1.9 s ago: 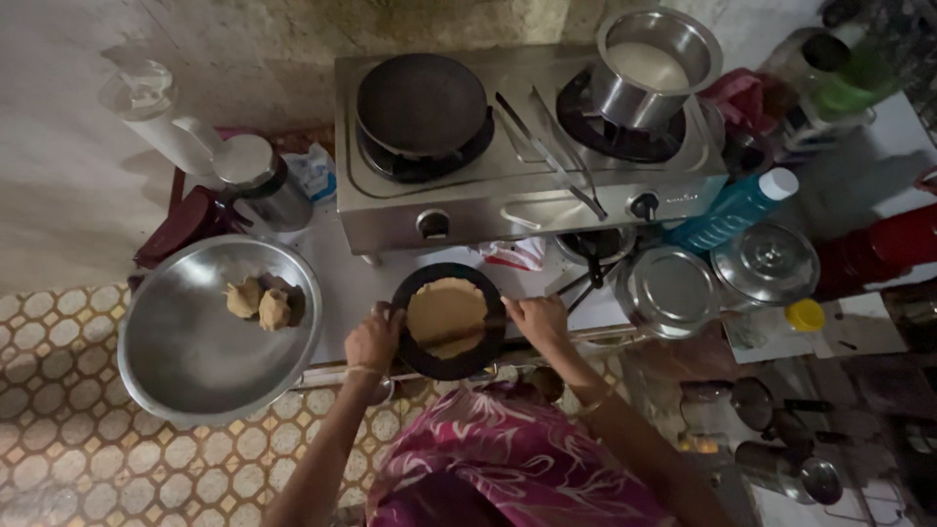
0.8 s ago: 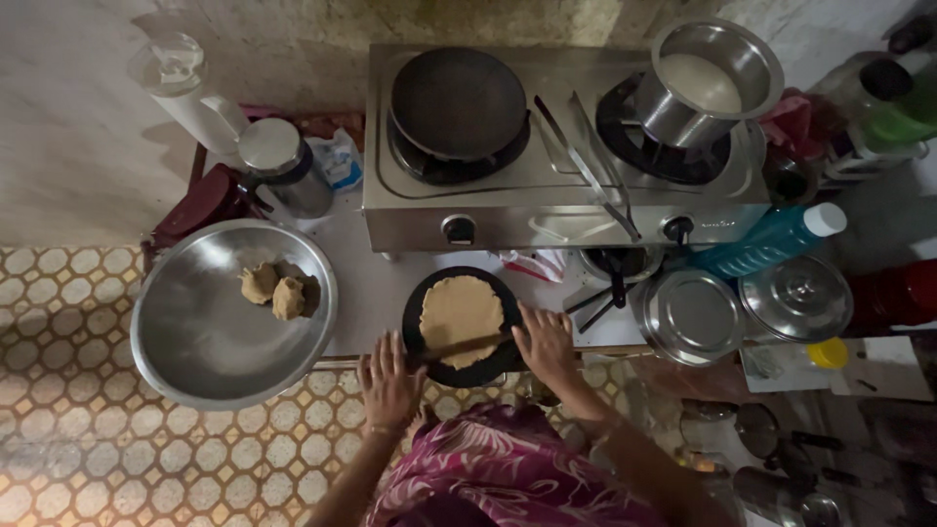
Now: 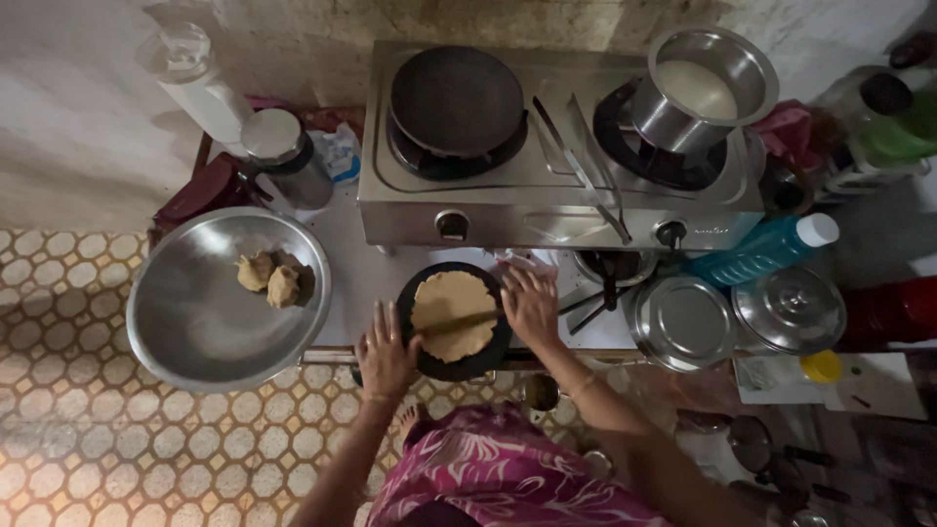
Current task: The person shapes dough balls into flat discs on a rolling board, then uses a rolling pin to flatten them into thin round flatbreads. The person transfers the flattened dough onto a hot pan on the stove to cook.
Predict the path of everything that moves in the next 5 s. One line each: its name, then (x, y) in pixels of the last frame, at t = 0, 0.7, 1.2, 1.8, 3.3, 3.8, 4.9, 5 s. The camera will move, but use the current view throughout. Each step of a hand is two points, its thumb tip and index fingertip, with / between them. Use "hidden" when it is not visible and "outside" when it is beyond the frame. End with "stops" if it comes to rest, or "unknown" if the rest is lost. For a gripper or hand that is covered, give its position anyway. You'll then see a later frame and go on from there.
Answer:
wooden rolling pin: (454, 325) (253, 335) (226, 335) stops
flatbread dough being shaped: (454, 315) (453, 315) (460, 311) (448, 284) (458, 322) stops
left hand: (418, 335)/(388, 302) (224, 396)/(214, 391) (221, 373)/(188, 364) (334, 298)/(322, 276) (447, 296)/(447, 289) (454, 291)/(453, 292) (460, 306)/(471, 297) (461, 305)/(469, 296)
right hand: (503, 289)/(507, 274) (462, 298)/(474, 272) (467, 287)/(477, 278) (464, 286)/(469, 289) (468, 290)/(471, 289) (478, 297)/(477, 295) (487, 317)/(491, 308) (486, 317)/(485, 308)

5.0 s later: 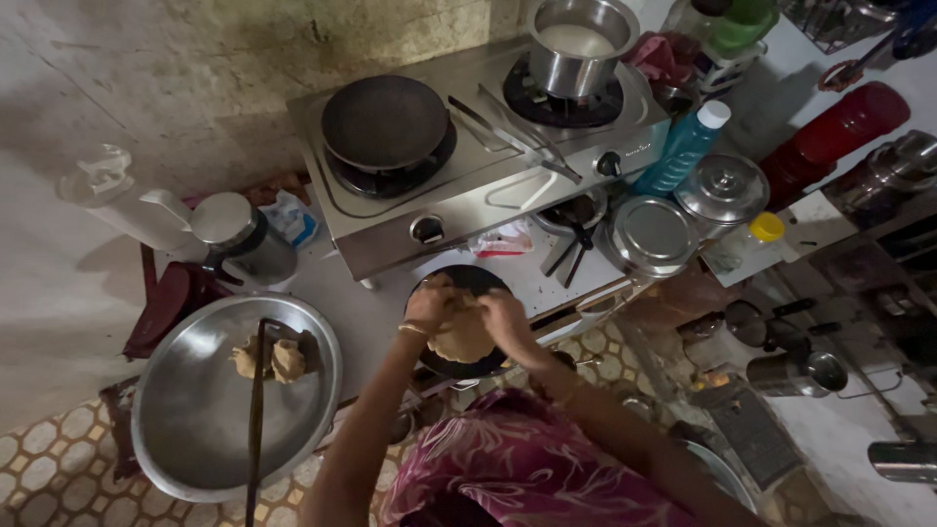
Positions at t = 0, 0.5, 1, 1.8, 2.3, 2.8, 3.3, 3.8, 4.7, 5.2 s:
flatbread dough being shaped: (461, 329) (471, 321) (475, 323) (473, 325) (480, 316) (477, 318) (485, 317) (478, 320) stops

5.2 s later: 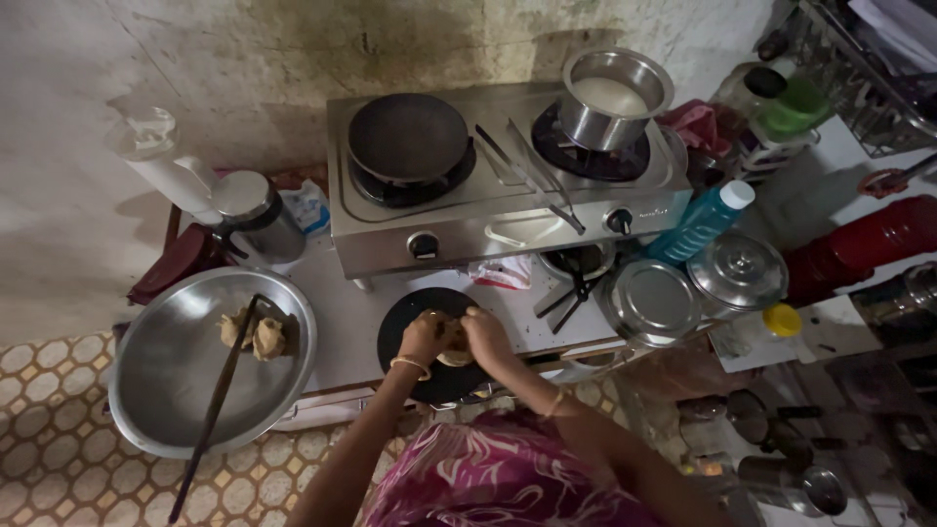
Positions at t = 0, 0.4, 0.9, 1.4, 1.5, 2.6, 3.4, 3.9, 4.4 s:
flatbread dough being shaped: (452, 341) (456, 341) (442, 329) (447, 335) (448, 335) (437, 329) (444, 329) (434, 324) (433, 327)
left hand: (451, 328)/(449, 319) (453, 334)/(452, 321) (441, 322)/(434, 311) (443, 326)/(441, 319) (442, 324)/(438, 319) (435, 333)/(439, 317) (439, 337)/(436, 323) (417, 324)/(417, 320) (422, 322)/(423, 322)
right hand: (472, 328)/(468, 326) (476, 331)/(472, 324) (450, 316)/(446, 314) (465, 323)/(468, 319) (467, 321)/(459, 315) (447, 327)/(443, 308) (447, 323)/(440, 316) (455, 322)/(453, 314) (447, 324)/(442, 325)

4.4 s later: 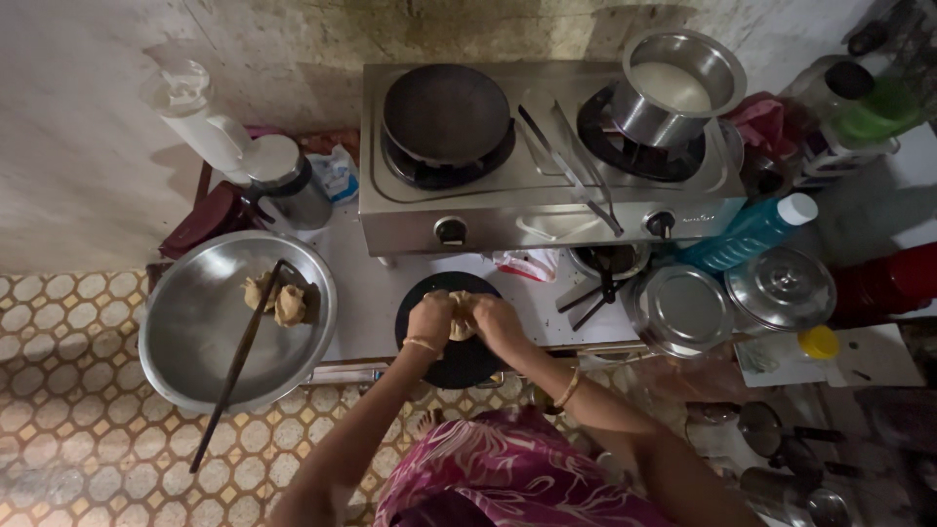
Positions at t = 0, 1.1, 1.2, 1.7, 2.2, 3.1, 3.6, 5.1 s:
left hand: (448, 310)/(449, 309) (479, 361)/(458, 349) (477, 362)/(454, 349) (472, 355)/(449, 309) (478, 366)/(462, 317) (470, 364)/(455, 315) (470, 355)/(453, 310) (483, 346)/(463, 330)
right hand: (474, 316)/(469, 316) (487, 343)/(475, 316) (486, 343)/(473, 314) (480, 323)/(460, 304) (477, 335)/(474, 324) (501, 342)/(478, 322) (494, 335)/(476, 320) (489, 338)/(476, 315)

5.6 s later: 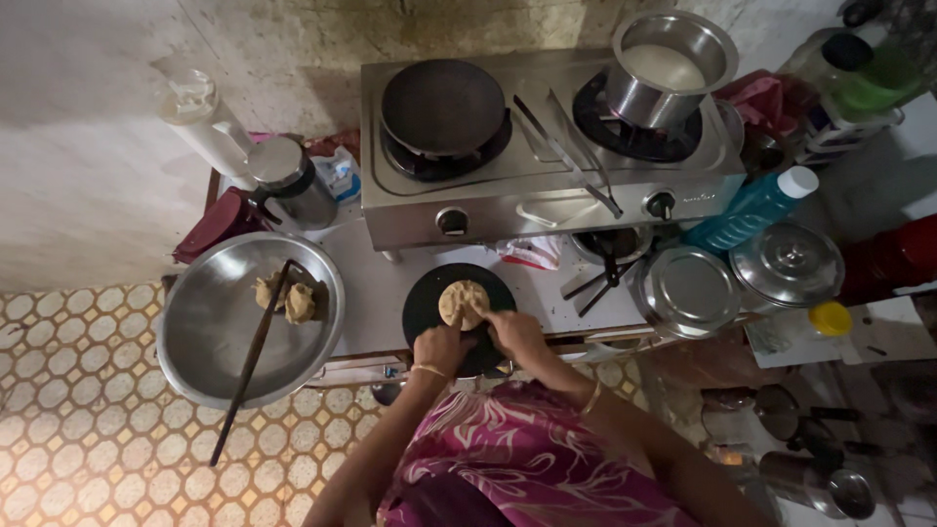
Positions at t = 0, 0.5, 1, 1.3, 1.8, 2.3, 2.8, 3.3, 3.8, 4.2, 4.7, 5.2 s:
wooden rolling pin: (253, 357) (253, 357) (253, 357) (253, 357) (253, 357) (249, 363) (374, 352) (459, 335) (455, 327) (448, 312) (448, 290) (454, 313)
left hand: (475, 340)/(458, 308) (436, 315)/(415, 294) (421, 312)/(397, 290) (406, 308)/(387, 299) (399, 313)/(389, 317) (266, 350)/(237, 330) (414, 346)/(406, 343) (438, 311)/(393, 286) (426, 310)/(405, 294) (415, 286)/(402, 273) (401, 271)/(399, 273) (423, 300)/(407, 282)
right hand: (494, 323)/(482, 312) (483, 313)/(480, 284) (446, 312)/(454, 294) (451, 324)/(445, 307) (419, 303)/(434, 267) (422, 295)/(435, 262) (464, 318)/(470, 303) (531, 307)/(545, 321) (524, 300)/(526, 286) (509, 277)/(514, 256) (504, 243)/(512, 255) (514, 277)/(520, 262)

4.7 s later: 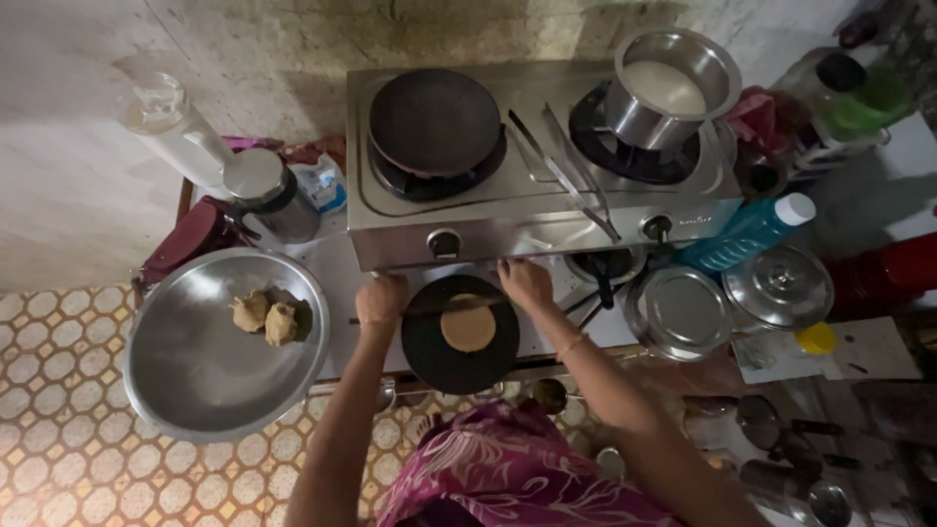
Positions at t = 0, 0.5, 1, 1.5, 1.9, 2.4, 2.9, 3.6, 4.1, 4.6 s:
wooden rolling pin: (442, 307) (451, 337) (462, 360) (438, 310) (467, 356) (438, 309) (472, 348) (485, 373) (467, 368) (457, 349)
flatbread dough being shaped: (468, 322) (468, 322) (468, 322) (468, 322) (468, 322) (468, 322) (468, 322) (474, 333) (461, 340) (461, 340)
left hand: (393, 286)/(391, 287) (418, 323)/(401, 303) (426, 362)/(399, 333) (397, 292)/(389, 295) (437, 367)/(399, 335) (405, 282)/(391, 290) (447, 354)/(417, 319) (475, 313)/(462, 296) (430, 347)/(412, 350) (410, 334)/(394, 309)
right hand: (500, 261)/(508, 271) (513, 300)/(518, 283) (525, 329)/(527, 315) (490, 263)/(499, 278) (518, 318)/(521, 300) (486, 260)/(495, 268) (520, 312)/(525, 298) (531, 340)/(542, 355) (524, 326)/(545, 344) (516, 318)/(517, 298)

